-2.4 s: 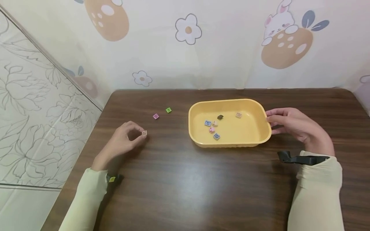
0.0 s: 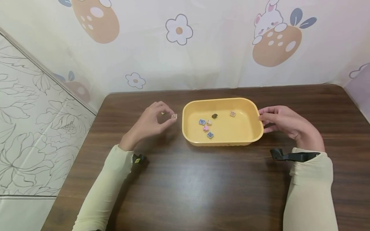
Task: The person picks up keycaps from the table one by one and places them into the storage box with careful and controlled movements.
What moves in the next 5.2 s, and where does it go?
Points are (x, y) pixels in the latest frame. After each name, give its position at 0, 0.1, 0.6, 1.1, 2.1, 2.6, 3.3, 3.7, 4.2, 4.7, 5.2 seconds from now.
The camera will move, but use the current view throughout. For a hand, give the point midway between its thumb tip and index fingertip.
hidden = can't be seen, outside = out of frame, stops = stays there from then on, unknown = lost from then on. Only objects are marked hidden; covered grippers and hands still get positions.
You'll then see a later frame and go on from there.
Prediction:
pale peach keycap: (174, 116) (175, 116) (183, 115) (187, 116) (196, 118) (202, 119) (197, 125) (194, 128) stops
left hand: (180, 119) (181, 118) (189, 118) (194, 118) (202, 120) (208, 122) (209, 122) (209, 119) (194, 111) (165, 112) (158, 116)

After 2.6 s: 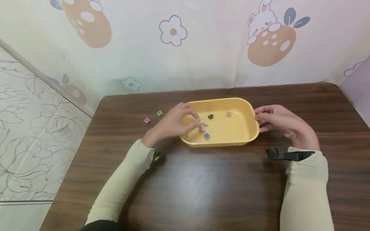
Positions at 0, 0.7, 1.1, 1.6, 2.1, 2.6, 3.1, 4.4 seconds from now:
pale peach keycap: (198, 121) (193, 126) (191, 130) stops
left hand: (204, 124) (205, 123) (205, 120) (190, 113) (161, 114) (154, 119) (153, 122) (153, 124)

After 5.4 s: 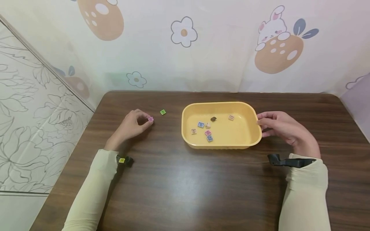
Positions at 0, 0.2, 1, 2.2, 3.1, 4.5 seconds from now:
pink keycap: (150, 119) (152, 118) (157, 116) (173, 114) (190, 115) (210, 119)
left hand: (157, 122) (158, 121) (164, 120) (179, 117) (196, 118) (217, 123)

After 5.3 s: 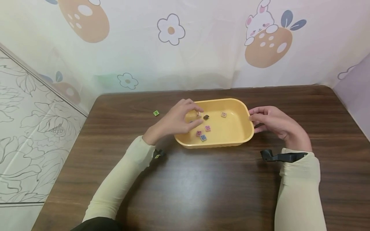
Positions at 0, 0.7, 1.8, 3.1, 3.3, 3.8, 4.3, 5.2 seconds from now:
left hand: (208, 117) (197, 110) (164, 111) (163, 115) stops

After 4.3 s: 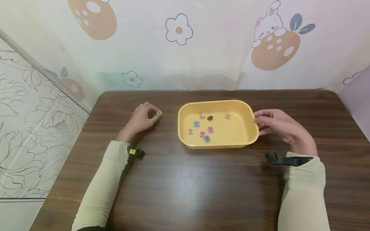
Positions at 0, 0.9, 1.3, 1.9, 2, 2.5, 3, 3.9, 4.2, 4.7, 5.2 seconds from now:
green keycap: (159, 112) (161, 111) (161, 110) (165, 109) (166, 108) (172, 108) (177, 109) (185, 112) (190, 112) (196, 113) (201, 115)
left hand: (165, 114) (167, 113) (168, 113) (171, 111) (172, 110) (179, 110) (184, 112) (192, 114) (195, 114) (202, 115) (207, 117)

